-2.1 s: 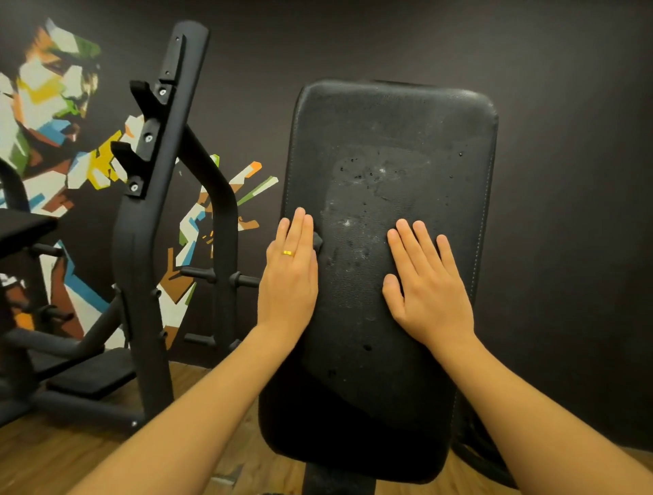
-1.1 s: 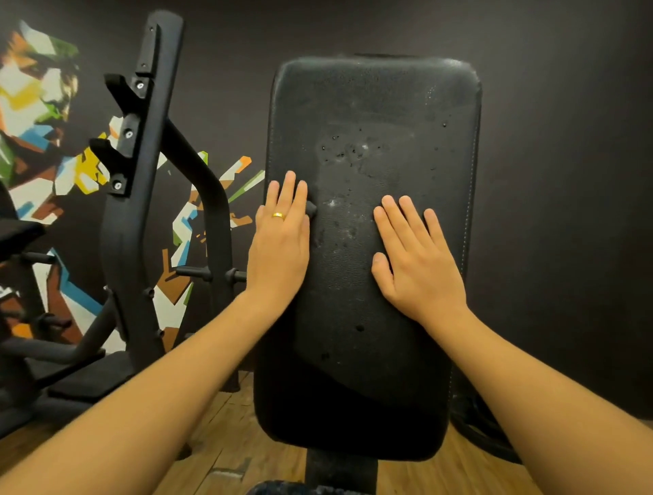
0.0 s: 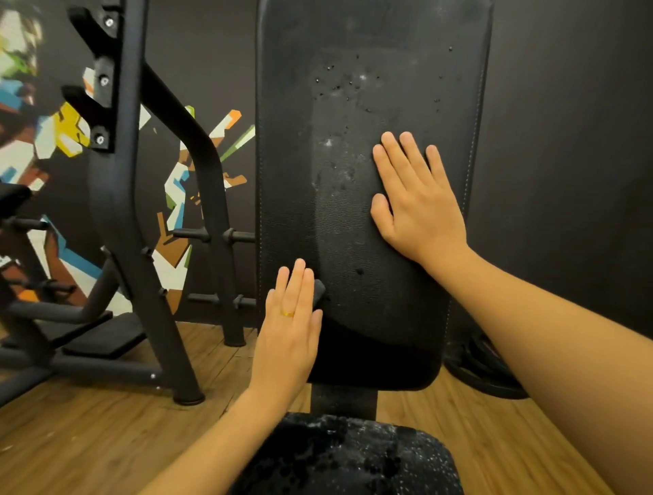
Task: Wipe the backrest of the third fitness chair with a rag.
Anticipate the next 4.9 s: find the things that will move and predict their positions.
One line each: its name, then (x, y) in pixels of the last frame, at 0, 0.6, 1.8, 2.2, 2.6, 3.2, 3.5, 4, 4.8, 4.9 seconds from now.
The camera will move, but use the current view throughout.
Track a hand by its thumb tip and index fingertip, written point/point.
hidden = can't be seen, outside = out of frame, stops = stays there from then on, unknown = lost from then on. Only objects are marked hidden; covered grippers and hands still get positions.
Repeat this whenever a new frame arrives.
dark grey rag: (318, 291) hidden (319, 296) (316, 176) (318, 179) (324, 61) (312, 144) (320, 64) (305, 135) (306, 167)
left hand: (316, 309)/(305, 267) (344, 354)/(377, 324) (300, 311)/(310, 266) (306, 187)/(297, 142) (308, 191)/(308, 154) (314, 71)/(311, 31) (305, 154)/(301, 115) (311, 73)/(303, 31) (300, 154)/(288, 105) (307, 188)/(287, 138)
right hand: (381, 189)/(387, 142) (381, 189)/(386, 142) (384, 193)/(388, 146) (381, 195)/(387, 148) (380, 196)/(386, 148) (381, 194)/(385, 148) (381, 196)/(385, 150) (380, 194)/(383, 148) (385, 200)/(386, 152) (391, 206)/(390, 160)

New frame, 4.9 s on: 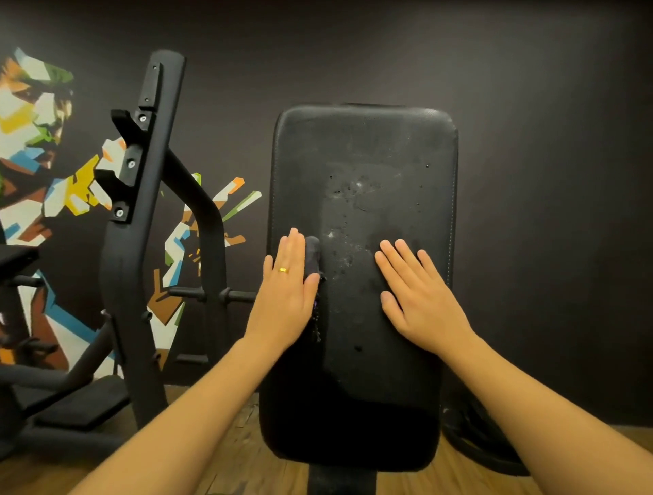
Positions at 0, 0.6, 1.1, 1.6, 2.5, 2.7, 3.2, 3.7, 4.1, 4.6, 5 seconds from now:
dark grey rag: (312, 257) (344, 383) (435, 410) (398, 409) (330, 254) (330, 289) (331, 224) (341, 161) (339, 271) (363, 366) (364, 365)
left hand: (313, 275)/(297, 233) (355, 404)/(328, 358) (415, 439)/(414, 387) (368, 419)/(383, 380) (322, 267)/(310, 237) (327, 302)/(314, 269) (322, 240)/(315, 204) (326, 174)/(326, 139) (329, 292)/(326, 254) (348, 393)/(355, 350) (413, 433)/(430, 390)

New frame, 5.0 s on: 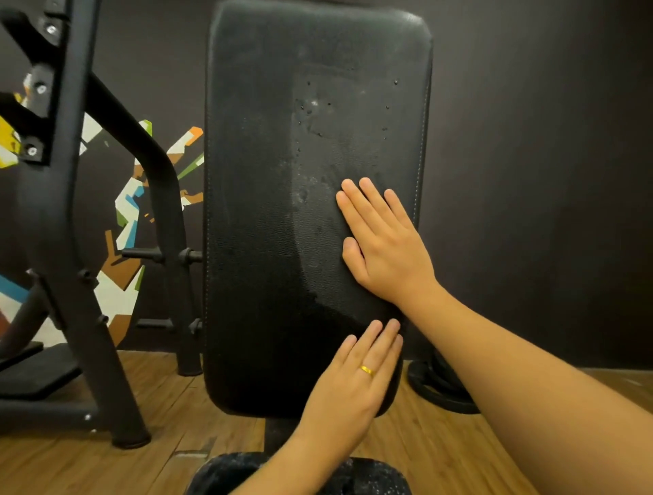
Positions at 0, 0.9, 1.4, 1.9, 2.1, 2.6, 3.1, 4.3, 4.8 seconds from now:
dark grey rag: (320, 310) (323, 305) (298, 252) (279, 258) (278, 251) (270, 246) (292, 310) (383, 257) (386, 235)
left hand: (369, 377)/(390, 334) (295, 333)/(308, 281) (287, 245)/(291, 203) (251, 222)/(259, 188) (245, 204)/(250, 169) (244, 206)/(243, 167) (247, 210)/(244, 169) (260, 216)/(239, 174) (261, 217)/(239, 174)
right hand: (351, 233)/(348, 190) (351, 234)/(347, 191) (347, 249)/(339, 208) (284, 279)/(301, 233) (278, 275)/(294, 229) (288, 272)/(286, 228) (291, 322)/(300, 283) (386, 262)/(404, 230) (390, 249)/(410, 215)

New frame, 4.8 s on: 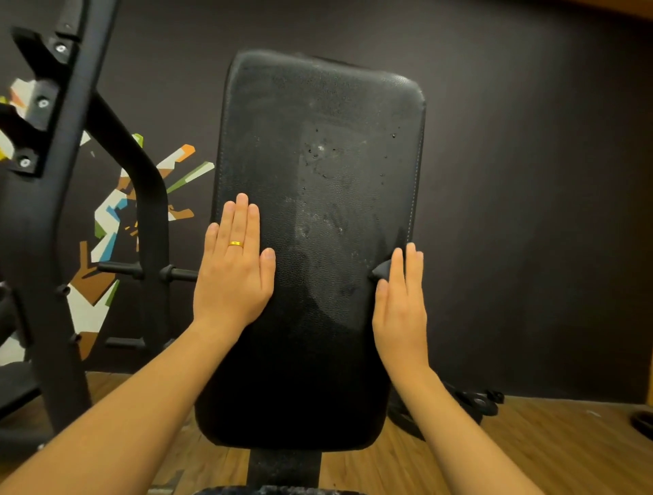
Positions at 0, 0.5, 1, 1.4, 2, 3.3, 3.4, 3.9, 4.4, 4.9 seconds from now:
dark grey rag: (382, 270) (387, 198) (392, 119) (380, 178) (381, 144) (348, 319) (354, 284) (371, 134) (340, 338) (329, 326)
right hand: (385, 284)/(403, 254) (398, 204)/(416, 178) (401, 124)/(413, 101) (389, 181)/(399, 154) (393, 140)/(404, 113) (356, 331)/(358, 295) (363, 295)/(367, 263) (382, 141)/(394, 115) (346, 353)/(354, 316) (318, 339)/(322, 301)

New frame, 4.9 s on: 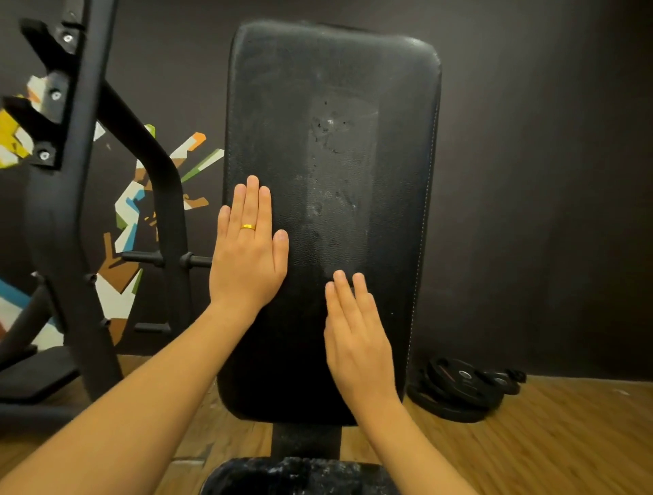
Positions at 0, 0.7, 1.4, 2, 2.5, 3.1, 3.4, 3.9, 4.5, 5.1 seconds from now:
dark grey rag: (344, 306) (327, 288) (313, 291) (328, 262) (299, 289) (372, 113) (351, 210) (361, 135) (357, 122) (376, 221)
right hand: (333, 318)/(335, 281) (341, 301)/(348, 262) (334, 300)/(326, 261) (354, 265)/(348, 226) (321, 298)/(306, 262) (385, 123)/(389, 89) (369, 221)/(365, 183) (372, 147)/(379, 114) (372, 134)/(372, 101) (386, 238)/(387, 205)

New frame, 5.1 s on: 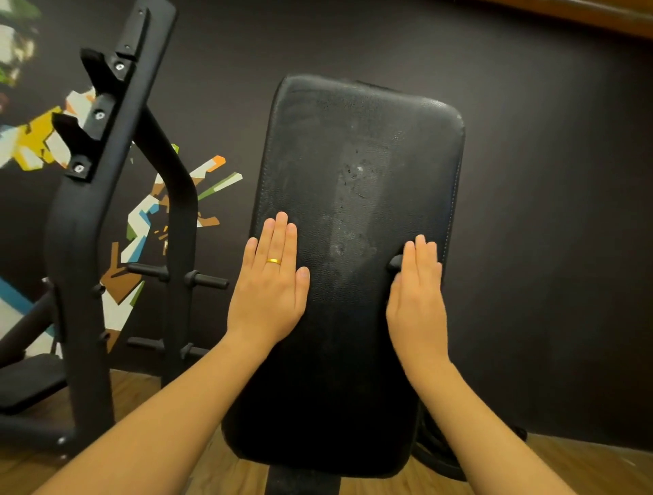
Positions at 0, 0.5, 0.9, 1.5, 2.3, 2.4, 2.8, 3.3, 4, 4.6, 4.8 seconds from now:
dark grey rag: (395, 264) (373, 244) (363, 245) (376, 152) (369, 136) (361, 162) (357, 140) (348, 125) (328, 249) (348, 248) (402, 149)
right hand: (403, 282)/(406, 250) (386, 261)/(385, 227) (378, 257)/(370, 228) (394, 160)/(391, 130) (381, 141)/(388, 113) (370, 167)/(380, 135) (372, 153)/(366, 130) (361, 133)/(358, 110) (346, 249)/(336, 219) (363, 260)/(353, 231) (412, 162)/(416, 136)

